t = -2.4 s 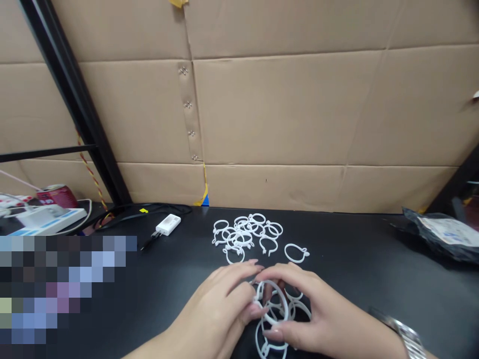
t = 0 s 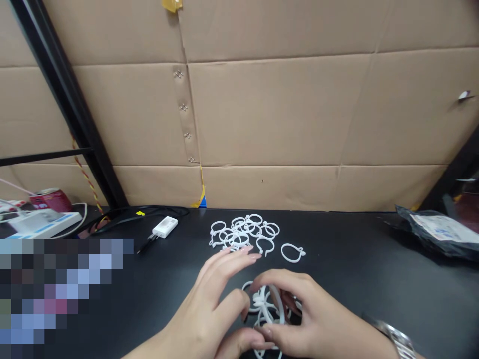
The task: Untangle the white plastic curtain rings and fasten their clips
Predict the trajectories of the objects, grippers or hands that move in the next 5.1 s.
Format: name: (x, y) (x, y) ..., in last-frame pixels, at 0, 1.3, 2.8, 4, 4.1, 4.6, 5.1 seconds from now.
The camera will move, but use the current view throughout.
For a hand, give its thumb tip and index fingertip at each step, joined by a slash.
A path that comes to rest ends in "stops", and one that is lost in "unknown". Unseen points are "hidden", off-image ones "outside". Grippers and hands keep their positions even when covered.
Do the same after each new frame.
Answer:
white plastic curtain ring: (292, 252) (268, 264) (250, 318) (253, 305) (237, 285) (245, 287) (241, 280)
left hand: (257, 327)/(246, 318) (237, 264)/(237, 240) (237, 297)/(267, 272) (244, 310)/(263, 291) (242, 292)/(253, 276) (256, 302)/(256, 271) (255, 290)/(254, 258)
right hand: (266, 335)/(253, 300) (277, 281)/(278, 290) (253, 335)/(266, 322) (265, 312)/(277, 324) (265, 312)/(272, 316) (252, 328)/(255, 291) (259, 296)/(246, 277)

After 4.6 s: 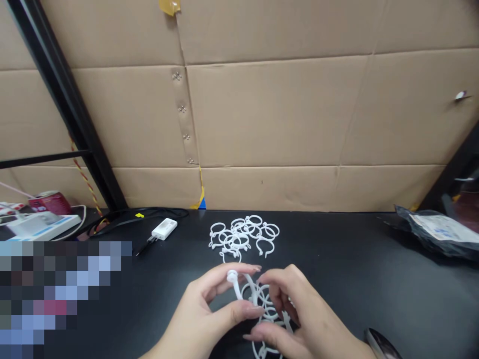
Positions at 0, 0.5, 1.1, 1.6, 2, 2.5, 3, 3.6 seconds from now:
white plastic curtain ring: (244, 289) (241, 283) (255, 303) (261, 316) (267, 316) (262, 335) (255, 311) (264, 336)
left hand: (255, 304)/(256, 273) (254, 292)/(253, 260) (266, 321)/(265, 274) (246, 294)/(252, 290) (256, 332)/(248, 327) (262, 345)/(249, 339) (242, 308)/(239, 324) (252, 320)/(243, 330)
right hand: (251, 331)/(254, 293) (258, 298)/(245, 279) (259, 283)/(261, 298) (258, 300)/(270, 314) (261, 303)/(277, 319) (270, 318)/(279, 335) (268, 339)/(251, 272) outside/(252, 336)

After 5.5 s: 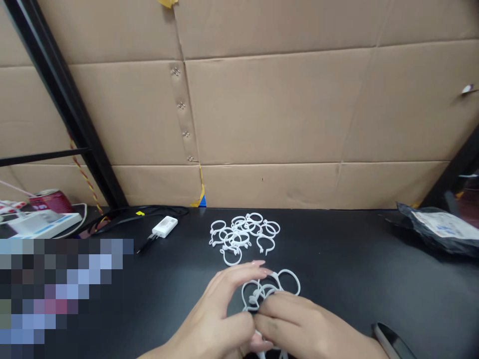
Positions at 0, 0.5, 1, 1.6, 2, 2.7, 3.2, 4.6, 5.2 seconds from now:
white plastic curtain ring: (266, 242) (266, 242) (266, 242) (269, 250) (275, 254) (278, 242) (290, 232) (258, 299) (265, 322)
white plastic curtain ring: hidden hidden (269, 234) (269, 234) (273, 242) (275, 255) (267, 260) stops
left hand: (251, 315)/(268, 290) (233, 266)/(241, 281) (238, 275)/(246, 283) (239, 277)/(248, 286) (240, 281)/(249, 261) (241, 281)/(244, 246) (242, 281)/(245, 247) (237, 293)/(242, 304) (251, 308)/(246, 320)
right hand: outside/(257, 354) (265, 343)/(252, 292) (276, 253)/(271, 246) (275, 255)/(277, 256) (274, 260)/(280, 260) (285, 233)/(286, 247) (297, 226)/(294, 229) (260, 326)/(251, 272) (256, 342)/(250, 316)

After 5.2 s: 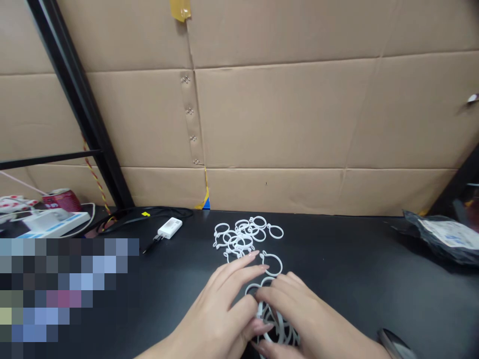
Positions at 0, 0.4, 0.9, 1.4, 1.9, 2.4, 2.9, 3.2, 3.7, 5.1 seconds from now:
white plastic curtain ring: (269, 325) (271, 330) (271, 330) (274, 334) (276, 334) (276, 331) (247, 341) (229, 347) stops
white plastic curtain ring: (272, 264) (272, 264) (272, 264) (272, 264) (272, 264) (272, 264) (272, 264) (273, 264) (272, 265) (283, 256)
left hand: (256, 311)/(250, 323) (260, 323)/(253, 328) (261, 328)/(251, 334) (262, 327)/(250, 338) (262, 326)/(253, 340) (258, 321)/(249, 338) (240, 274)/(245, 287) (242, 277)/(248, 285) (244, 279)/(250, 284) (250, 289)/(253, 257)
right hand: (260, 345)/(254, 319) (263, 343)/(257, 337) (263, 355)/(256, 327) outside/(249, 336) outside/(251, 347) outside/(258, 334) (268, 329)/(254, 282) (277, 269)/(276, 263) (272, 258)/(278, 258) (281, 250)/(284, 253)

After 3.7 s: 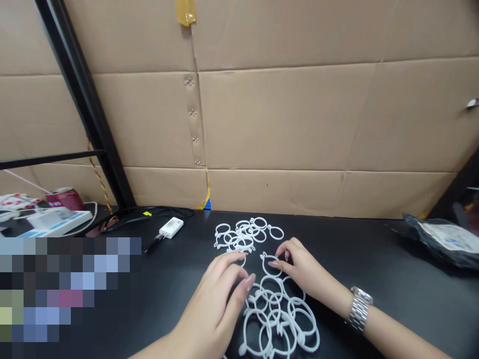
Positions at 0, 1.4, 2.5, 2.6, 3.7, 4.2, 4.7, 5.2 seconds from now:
white plastic curtain ring: (272, 265) (283, 257) (265, 292) (265, 295) (270, 318) (271, 321) (271, 316) (273, 322)
left hand: (244, 278)/(251, 284) (251, 289)/(254, 258) (247, 295)/(246, 309) (247, 298)/(246, 311) (256, 316)/(252, 326) (260, 322)/(254, 331) (261, 327)/(256, 322) (263, 320)/(253, 325)
right hand: (272, 259)/(278, 258) (281, 251)/(284, 254) (265, 317)/(264, 265) (262, 323)/(262, 265) (262, 331)/(266, 329) (267, 332)/(269, 333) (271, 325)/(273, 328) (275, 336)/(268, 325)

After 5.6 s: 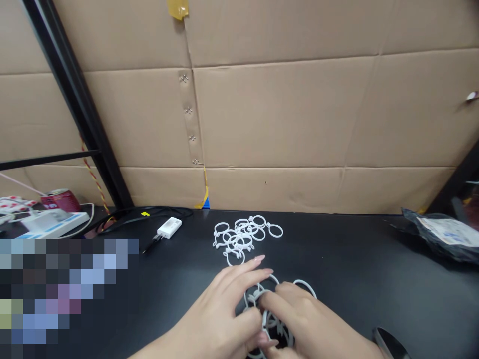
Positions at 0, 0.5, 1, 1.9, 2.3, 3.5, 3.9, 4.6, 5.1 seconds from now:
white plastic curtain ring: (235, 257) (235, 257) (235, 257) (235, 257) (235, 257) (243, 272) (235, 270) (233, 267) (233, 263)
left hand: (260, 325)/(247, 333) (256, 320)/(276, 300) (248, 316)/(274, 286) (238, 270)/(237, 239) (238, 272)/(242, 241) (242, 287)/(257, 259) (241, 282)/(243, 250) (241, 277)/(237, 241) (239, 269)/(236, 253)
right hand: (269, 341)/(262, 324) (262, 340)/(258, 317) (261, 344)/(254, 322) (267, 305)/(258, 266) (265, 303)/(258, 267) (269, 287)/(262, 281) (268, 286)/(262, 281) (267, 290)/(261, 285) (267, 289)/(260, 287)

